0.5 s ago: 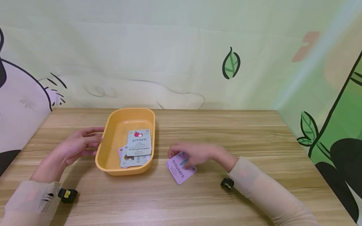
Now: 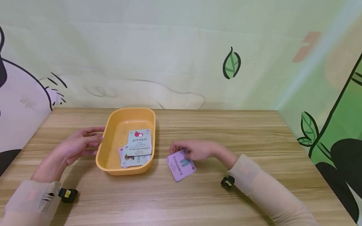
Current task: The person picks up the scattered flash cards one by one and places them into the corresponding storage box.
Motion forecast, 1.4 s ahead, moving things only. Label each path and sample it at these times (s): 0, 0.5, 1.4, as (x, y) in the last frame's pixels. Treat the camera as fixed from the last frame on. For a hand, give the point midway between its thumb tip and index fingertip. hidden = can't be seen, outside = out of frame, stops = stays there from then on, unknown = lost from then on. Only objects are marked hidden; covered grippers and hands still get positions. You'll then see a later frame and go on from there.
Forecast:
purple trousers flash card: (182, 165) (180, 162) (172, 147)
right hand: (177, 153) (177, 150) (173, 137)

